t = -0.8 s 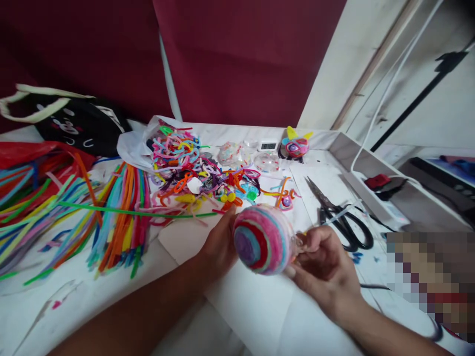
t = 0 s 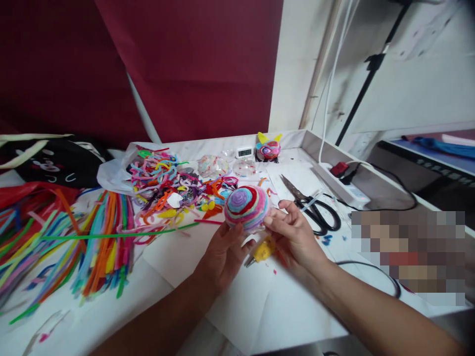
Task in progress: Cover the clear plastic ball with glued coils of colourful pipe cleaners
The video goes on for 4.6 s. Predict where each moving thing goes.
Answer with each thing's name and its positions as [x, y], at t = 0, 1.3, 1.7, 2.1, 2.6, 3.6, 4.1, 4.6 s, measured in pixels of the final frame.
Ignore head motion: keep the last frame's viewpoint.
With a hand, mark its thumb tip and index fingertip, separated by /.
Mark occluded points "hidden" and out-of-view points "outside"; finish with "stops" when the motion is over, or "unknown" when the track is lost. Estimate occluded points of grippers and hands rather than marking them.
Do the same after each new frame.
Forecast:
clear plastic ball with pipe cleaner coils: [246, 210] [250, 198] [250, 203] [244, 201] [152, 189] [154, 196] [167, 195] [160, 196]
lavender pipe cleaner: hidden hidden hidden hidden hidden [232, 151] [252, 161] [259, 173]
left hand: [243, 225]/[240, 223] [254, 211]/[245, 205] [264, 212]/[253, 204] [254, 213]/[250, 206] [158, 202]/[152, 204] [158, 206]/[153, 209] [168, 207]/[161, 210] [163, 207]/[157, 212]
right hand: [266, 219]/[281, 208] [271, 213]/[281, 201] [268, 217]/[279, 205] [260, 223]/[270, 211] [236, 222]/[235, 223] [218, 154]/[223, 155] [241, 165]/[246, 165] [245, 173]/[246, 170]

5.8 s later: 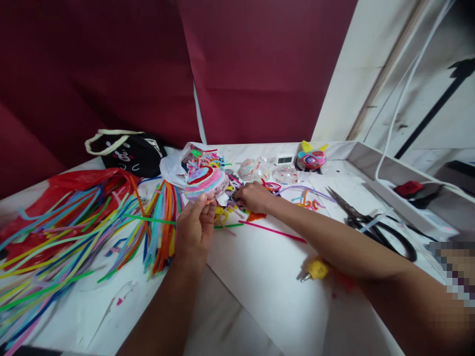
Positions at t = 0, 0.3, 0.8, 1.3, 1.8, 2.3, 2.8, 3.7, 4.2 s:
clear plastic ball with pipe cleaner coils: [206, 184] [201, 183] [212, 185] [230, 192] [256, 204] [266, 215] stops
short pink pipe cleaner: hidden hidden [273, 185] [285, 187] [311, 216] [313, 234] [312, 245] [315, 260] [311, 277]
left hand: [206, 193]/[202, 196] [203, 192]/[198, 195] [214, 195]/[209, 197] [232, 201]/[227, 205] [264, 218]/[252, 203] [273, 229]/[258, 212] [258, 228]/[248, 210] [311, 261]/[304, 267] [312, 282]/[312, 282]
right hand: [236, 204]/[235, 198] [245, 202]/[245, 199] [282, 180]/[282, 180] [303, 190]/[301, 183] [335, 222]/[330, 216] [336, 240]/[328, 236] [331, 252]/[321, 250] [337, 268]/[322, 268] [320, 285]/[314, 290]

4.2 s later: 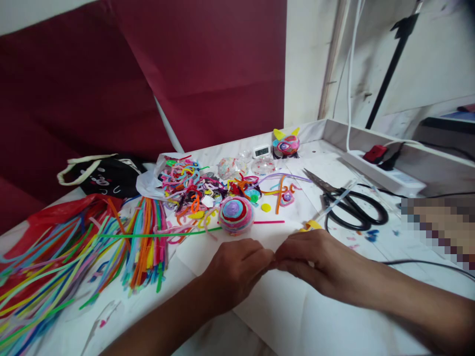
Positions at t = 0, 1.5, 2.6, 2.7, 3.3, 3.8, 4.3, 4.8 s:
short pink pipe cleaner: [272, 261] [272, 248] [269, 245] [270, 244] [270, 229] [270, 219] [272, 216] [271, 211]
left hand: [272, 266]/[274, 266] [262, 250]/[267, 248] [263, 249]/[267, 248] [263, 249]/[268, 248] [255, 235]/[255, 241] [246, 223]/[245, 234] [240, 221]/[241, 221] [237, 221]/[241, 220]
right hand: [278, 267]/[278, 274] [280, 253]/[284, 262] [277, 247]/[275, 254] [280, 246]/[278, 255] [289, 232]/[286, 237] [297, 216]/[296, 221] [304, 212]/[303, 217] [306, 204]/[302, 208]

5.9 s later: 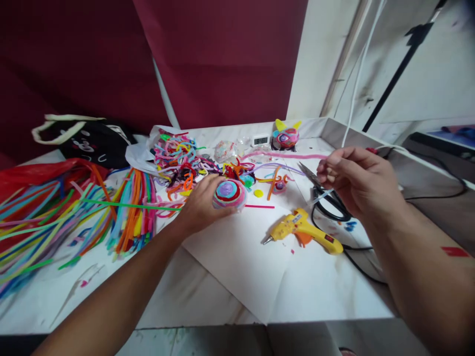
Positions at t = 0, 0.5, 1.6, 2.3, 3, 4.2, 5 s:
clear plastic ball with pipe cleaner coils: [229, 195] [229, 193] [297, 159] [308, 136] [298, 138] [267, 143] [225, 174]
short pink pipe cleaner: [286, 155] [298, 161] [351, 216] [328, 205] [316, 208] [314, 205] [259, 210]
left hand: [237, 209]/[226, 179] [236, 206]/[224, 173] [292, 194]/[274, 136] [285, 142]/[287, 147] [301, 146]/[291, 140] [263, 152]/[253, 138] [220, 181]/[207, 166]
right hand: [327, 159]/[330, 163] [326, 163]/[338, 167] [335, 163]/[326, 179] [340, 147]/[334, 165] [325, 159]/[321, 171] [298, 180]/[287, 180] [284, 206]/[273, 209]

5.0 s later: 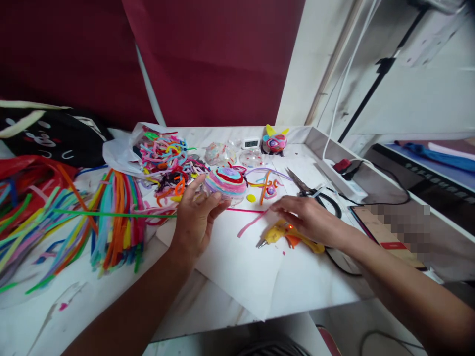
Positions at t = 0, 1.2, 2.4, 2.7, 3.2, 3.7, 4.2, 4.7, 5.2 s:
clear plastic ball with pipe cleaner coils: [226, 185] [225, 193] [232, 195] [233, 196] [233, 196] [233, 197] [233, 198] [233, 199] [231, 201]
yellow hot glue gun: [286, 232] [306, 211] [284, 237] [282, 238] [277, 239] [271, 240] [268, 240] [274, 241] [280, 250]
short pink pipe cleaner: [258, 219] [271, 211] stops
left hand: [223, 193]/[205, 175] [220, 198]/[211, 182] [225, 203]/[217, 191] [225, 204]/[218, 192] [226, 204]/[218, 192] [228, 205]/[218, 195] stops
right hand: [279, 215]/[269, 216] [323, 231]/[313, 213] [277, 254]/[277, 235] [276, 253]/[276, 233] [273, 253]/[271, 234] [272, 252]/[267, 234] [270, 250]/[265, 234] [273, 253]/[269, 236] [284, 261]/[285, 268]

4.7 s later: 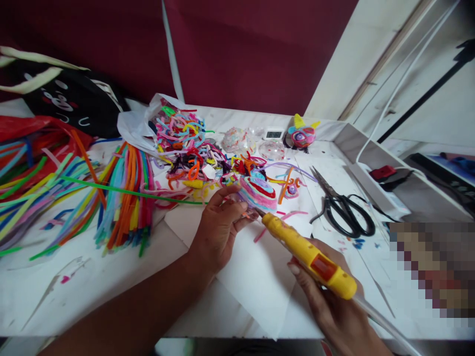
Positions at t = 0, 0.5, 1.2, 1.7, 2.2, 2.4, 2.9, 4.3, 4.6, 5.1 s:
yellow hot glue gun: [306, 253] [310, 265] [300, 268] [273, 276] [273, 276] [273, 276] [273, 276] [273, 276] [273, 276] hidden
left hand: [251, 204]/[237, 189] [251, 203]/[237, 188] [254, 207]/[239, 191] [257, 211]/[243, 193] [256, 213]/[243, 194] [256, 213]/[242, 194] [253, 212]/[237, 189] [254, 205]/[238, 186] stops
right hand: [298, 266]/[296, 245] [315, 280]/[311, 285] [321, 277]/[316, 255] [276, 242]/[260, 218] [273, 241]/[258, 219] [270, 242]/[257, 219] [269, 240]/[256, 218] [269, 240]/[253, 219] [268, 238]/[255, 216] [266, 237]/[252, 216]

